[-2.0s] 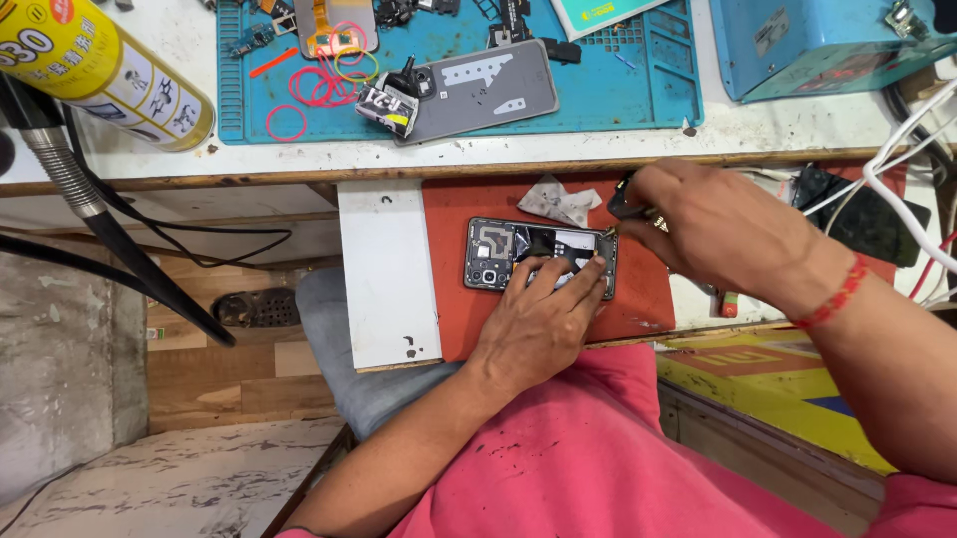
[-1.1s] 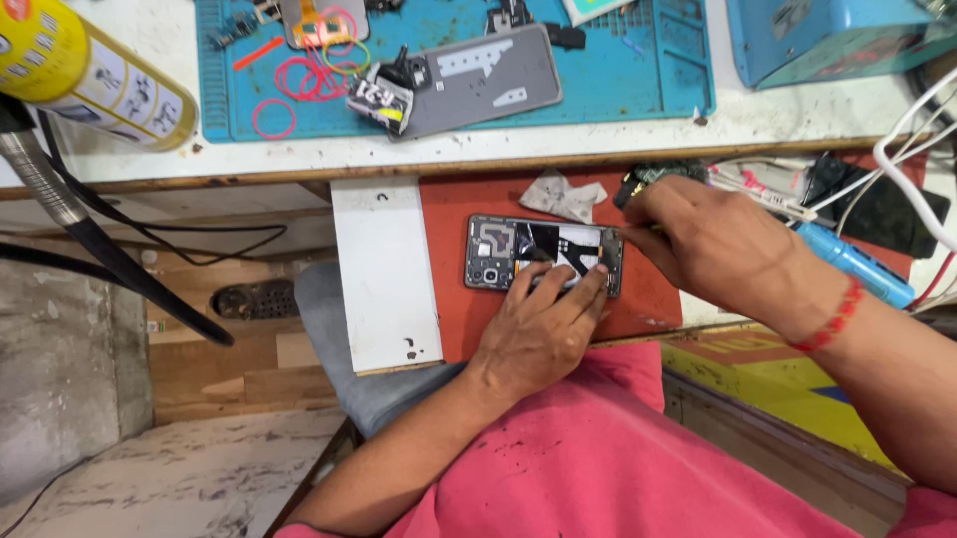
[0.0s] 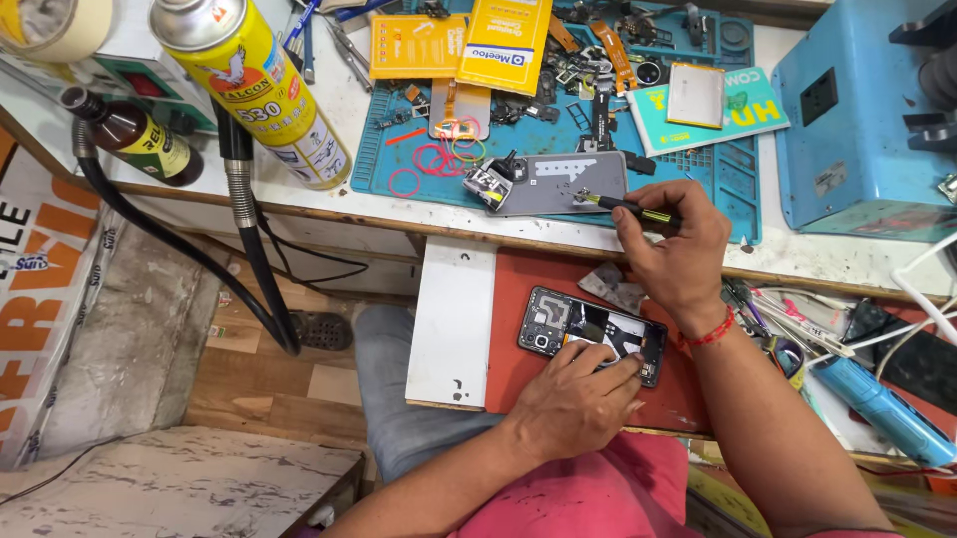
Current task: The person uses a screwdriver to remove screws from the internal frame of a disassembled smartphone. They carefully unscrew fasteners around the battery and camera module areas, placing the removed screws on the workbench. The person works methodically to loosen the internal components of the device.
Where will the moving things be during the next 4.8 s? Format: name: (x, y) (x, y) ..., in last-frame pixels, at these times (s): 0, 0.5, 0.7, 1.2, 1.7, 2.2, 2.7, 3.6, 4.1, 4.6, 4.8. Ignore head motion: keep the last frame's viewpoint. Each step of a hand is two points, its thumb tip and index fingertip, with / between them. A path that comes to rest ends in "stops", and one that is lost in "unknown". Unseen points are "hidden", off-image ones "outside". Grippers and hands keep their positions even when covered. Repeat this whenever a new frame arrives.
black and yellow precision screwdriver: (630, 209) (605, 203) (604, 206) (652, 301) (650, 327) (691, 357) (682, 362) (713, 358) (697, 355) stops
left hand: (635, 409)/(635, 385) (630, 403)/(627, 379) (630, 403)/(628, 379) (561, 328)/(548, 295) (585, 341)/(582, 322) (590, 351)/(589, 342) (598, 360)/(597, 351) (618, 369)/(613, 349) (632, 396)/(633, 353) stops
right hand: (620, 208)/(649, 201) (598, 205)/(625, 198) (597, 205)/(624, 198) (657, 308)/(692, 296) (657, 333)/(688, 313) (688, 360)/(731, 347) (674, 365)/(708, 347) (704, 360)/(736, 351) (692, 359)/(721, 352) (684, 359)/(709, 351) (676, 362)/(693, 348)

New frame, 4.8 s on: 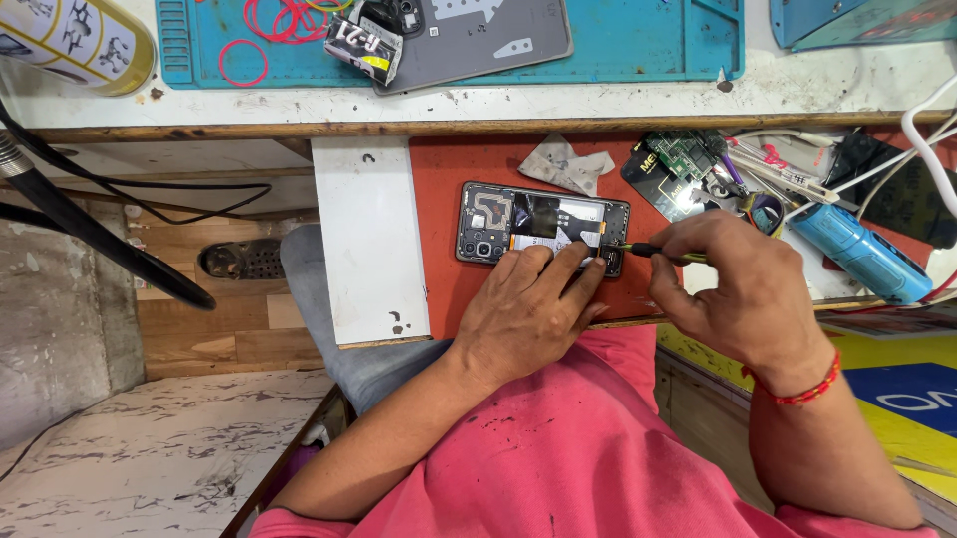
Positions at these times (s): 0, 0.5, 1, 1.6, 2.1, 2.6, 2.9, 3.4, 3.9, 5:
black and yellow precision screwdriver: (668, 253) (646, 244) (655, 219) (660, 208) (643, 240) (644, 252) (663, 225) (647, 251) (619, 109) (597, 157)
left hand: (603, 308)/(598, 260) (594, 305)/(594, 260) (602, 300)/(596, 263) (600, 302)/(594, 264) (602, 302)/(597, 268) (601, 305)/(598, 269) (600, 305)/(594, 271) (598, 307)/(590, 271) (609, 324)/(597, 298) (511, 260)/(487, 229)
right hand: (651, 265)/(670, 247) (639, 247)/(653, 232) (637, 237)/(652, 208) (638, 242)/(646, 208) (645, 256)/(647, 229) (640, 254)/(654, 226) (639, 253)/(651, 224) (634, 251)/(652, 230) (609, 122)/(635, 104) (602, 154)/(627, 133)

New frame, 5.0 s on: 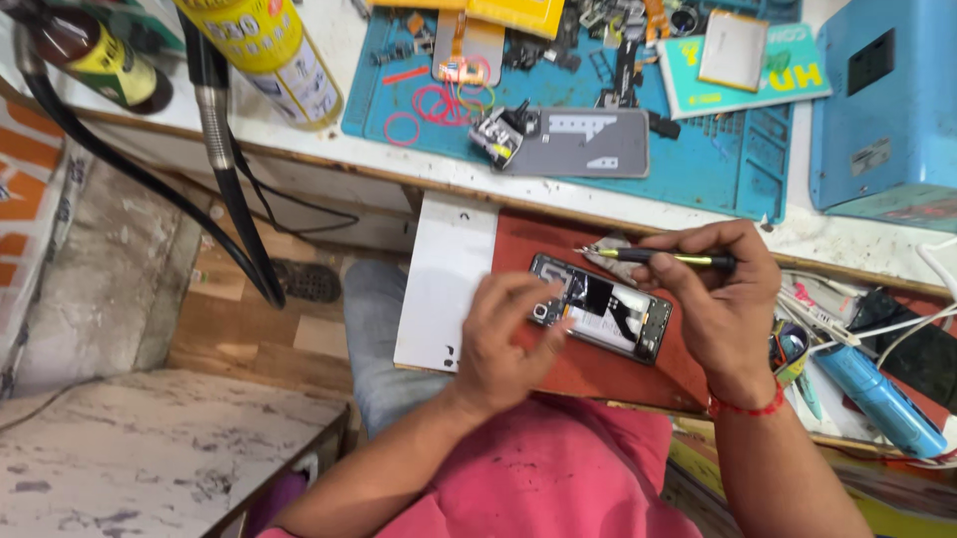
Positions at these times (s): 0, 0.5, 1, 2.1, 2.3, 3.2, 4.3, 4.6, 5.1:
black and yellow precision screwdriver: (659, 257) (628, 301) (643, 308) (640, 331) (641, 326) (732, 371) (721, 367) stops
left hand: (571, 323)/(558, 293) (562, 316)/(553, 293) (563, 313)/(560, 306) (568, 328)/(568, 322) (571, 323)/(567, 316) stops
right hand: (664, 256)/(688, 244) (642, 292)/(659, 284) (649, 301)/(671, 294) (626, 327)/(654, 318) (634, 320)/(660, 316) (722, 367)/(764, 379) (707, 365)/(751, 379) stops

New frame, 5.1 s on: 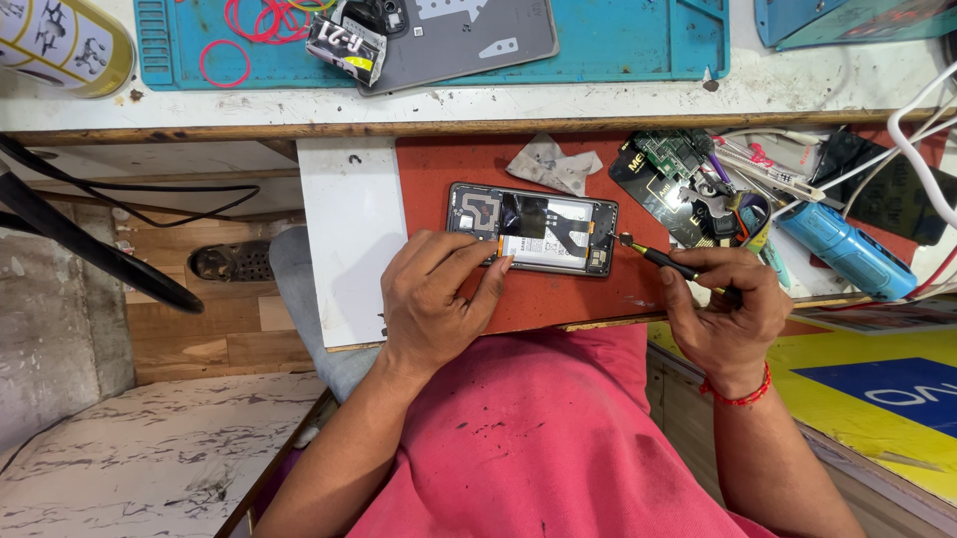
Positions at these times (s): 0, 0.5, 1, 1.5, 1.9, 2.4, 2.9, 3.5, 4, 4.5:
black and yellow precision screwdriver: (677, 266) (677, 266) (662, 229) (661, 232) (658, 233) (662, 219) (661, 216) (660, 218) (554, 64) (544, 62)
right hand: (666, 266)/(712, 274) (667, 264)/(710, 270) (641, 237)/(664, 221) (632, 230)/(662, 208) (628, 226)/(662, 200) (633, 229)/(664, 204) (639, 240)/(658, 209) (639, 230)/(655, 204) (544, 58)/(574, 58) (539, 59)/(568, 60)

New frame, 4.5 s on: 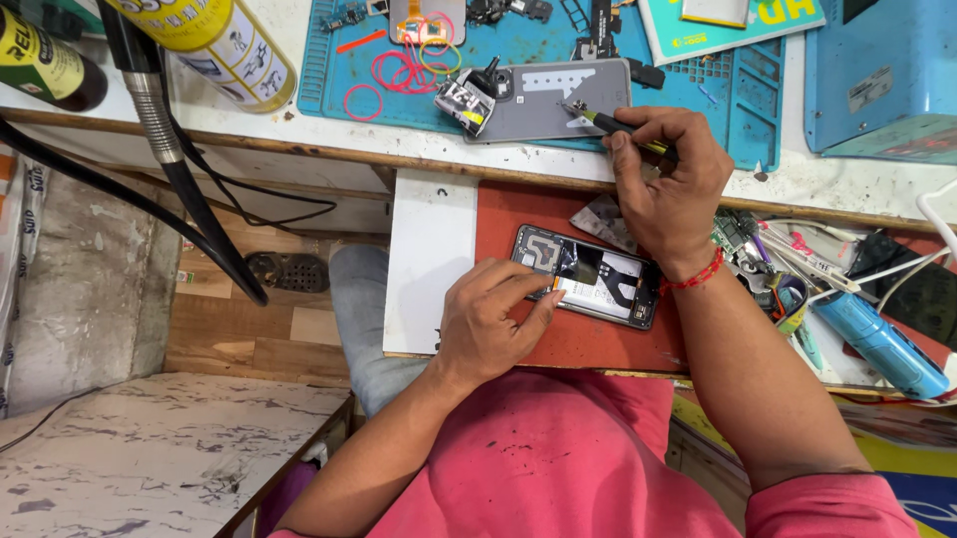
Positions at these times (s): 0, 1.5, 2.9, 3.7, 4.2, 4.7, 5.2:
black and yellow precision screwdriver: (624, 131) (616, 262) (625, 254) (570, 232) (543, 196) (535, 211) (530, 210)
left hand: (557, 295)/(546, 285) (540, 275)/(540, 265) (530, 294)/(528, 285) (516, 300)/(512, 293) stops
right hand: (620, 129)/(644, 132) (617, 261)/(642, 254) (611, 251)/(638, 253) (557, 234)/(573, 231) (525, 212)/(542, 188) (524, 210)/(537, 179) (516, 216)/(534, 180)

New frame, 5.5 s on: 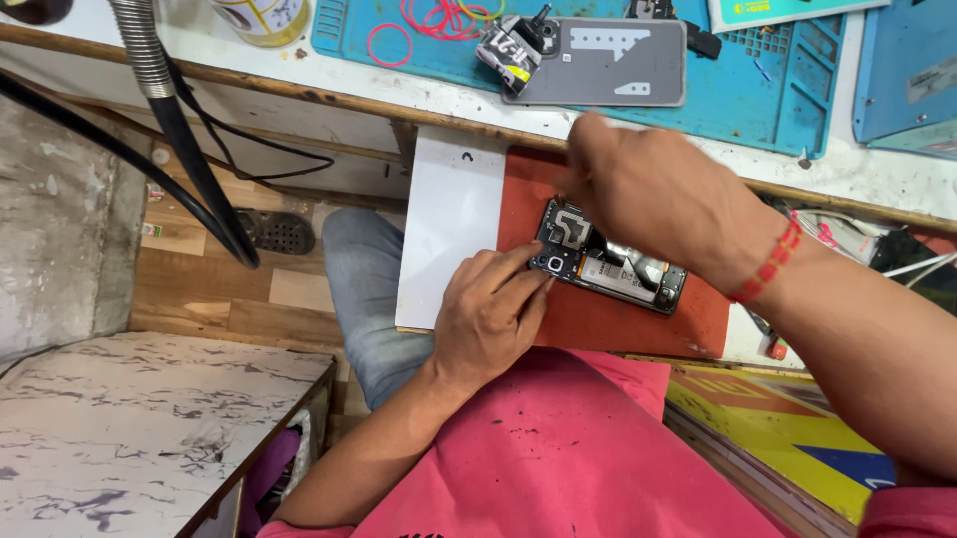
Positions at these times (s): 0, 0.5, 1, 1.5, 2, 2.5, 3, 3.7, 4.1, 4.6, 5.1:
black and yellow precision screwdriver: hidden hidden hidden (576, 193) (621, 189) (626, 278) (629, 279) (625, 270) (611, 255) (558, 260) hidden
left hand: (545, 286)/(542, 275) (544, 287)/(543, 278) (543, 283)/(541, 272) (526, 274)/(520, 269) (527, 274)/(523, 262) (538, 280)/(536, 269) (542, 280)/(542, 271) (542, 279)/(536, 252) (541, 274)/(532, 260) (537, 271)/(533, 262) (539, 278)/(533, 269)
right hand: (571, 188)/(595, 152) (562, 193)/(587, 142) (562, 189)/(592, 152) (570, 191)/(582, 142) (594, 197)/(640, 158) (611, 281)/(661, 254) (612, 282)/(657, 254) (606, 276)/(649, 252) (592, 257)/(632, 238) (568, 265)/(578, 245) (542, 244)/(565, 208)

